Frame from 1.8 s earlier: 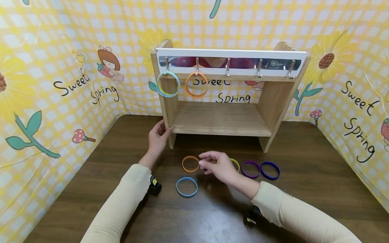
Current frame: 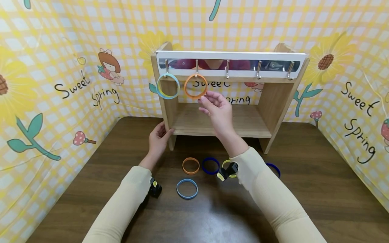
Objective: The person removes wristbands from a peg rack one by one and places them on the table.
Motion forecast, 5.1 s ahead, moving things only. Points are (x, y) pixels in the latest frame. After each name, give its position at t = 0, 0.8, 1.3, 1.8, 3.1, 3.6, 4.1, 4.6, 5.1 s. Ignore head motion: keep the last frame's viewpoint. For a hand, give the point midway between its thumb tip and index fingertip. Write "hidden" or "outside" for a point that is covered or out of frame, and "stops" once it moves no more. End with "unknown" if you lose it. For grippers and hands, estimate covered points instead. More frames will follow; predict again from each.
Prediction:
orange wristband: (196, 86) (196, 87) (195, 86) (190, 91) (198, 132) (203, 147) (209, 159) (212, 172) (212, 180)
right hand: (197, 95) (196, 93) (196, 90) (193, 93) (201, 126) (205, 141) (210, 153) (212, 166) (214, 174)

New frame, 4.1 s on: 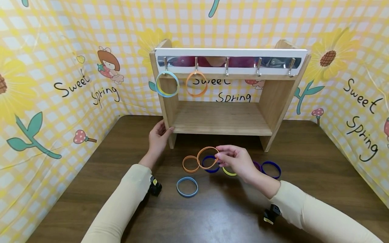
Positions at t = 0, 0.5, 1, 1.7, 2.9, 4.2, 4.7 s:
orange wristband: (208, 158) (212, 171) (212, 179) (212, 186) stops
right hand: (210, 152) (212, 164) (214, 173) (213, 179) (211, 181) (213, 160) (209, 139)

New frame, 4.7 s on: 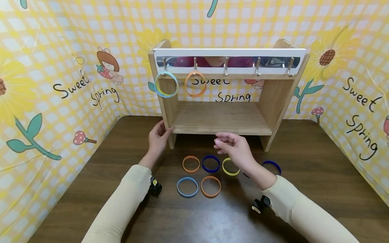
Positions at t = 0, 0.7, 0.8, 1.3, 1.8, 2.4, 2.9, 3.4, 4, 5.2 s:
orange wristband: (195, 84) (195, 84) (195, 84) (195, 84) (195, 84) (194, 85) (194, 85) (196, 81) (195, 95) (223, 134)
right hand: (209, 139) (205, 118) (203, 115) (197, 99) (196, 91) (195, 89) (196, 89) (198, 86) (200, 95) (226, 131)

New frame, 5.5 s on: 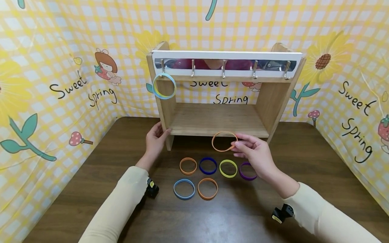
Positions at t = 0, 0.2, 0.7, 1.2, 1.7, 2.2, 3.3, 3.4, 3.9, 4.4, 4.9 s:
orange wristband: (225, 141) (226, 146) (228, 159) (230, 173) (234, 179) (234, 187) (231, 190) stops
right hand: (228, 139) (229, 143) (230, 156) (231, 170) (236, 177) (236, 183) (232, 187) (232, 187) (232, 187) (232, 180) (223, 162)

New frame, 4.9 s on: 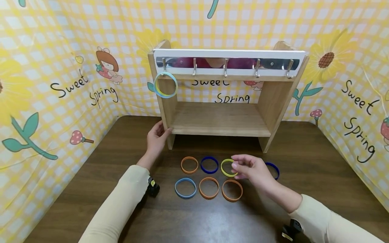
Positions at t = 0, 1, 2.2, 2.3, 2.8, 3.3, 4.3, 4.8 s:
right hand: (225, 162) (205, 128) (182, 100) (180, 98) (173, 94) (168, 93) (168, 90) (167, 88)

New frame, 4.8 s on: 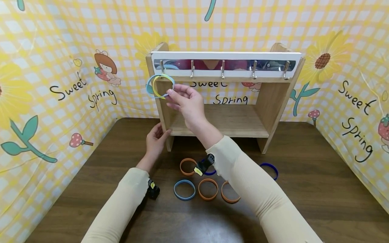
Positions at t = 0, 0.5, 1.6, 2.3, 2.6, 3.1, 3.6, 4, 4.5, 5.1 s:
light blue wristband: (161, 86) (160, 92) (192, 119) (212, 133) (222, 139) (235, 151) (248, 170) (252, 182) (256, 191) (256, 193)
right hand: (165, 89) (166, 91) (196, 114) (216, 128) (225, 134) (236, 146) (249, 165) (254, 176) (257, 184) (256, 187)

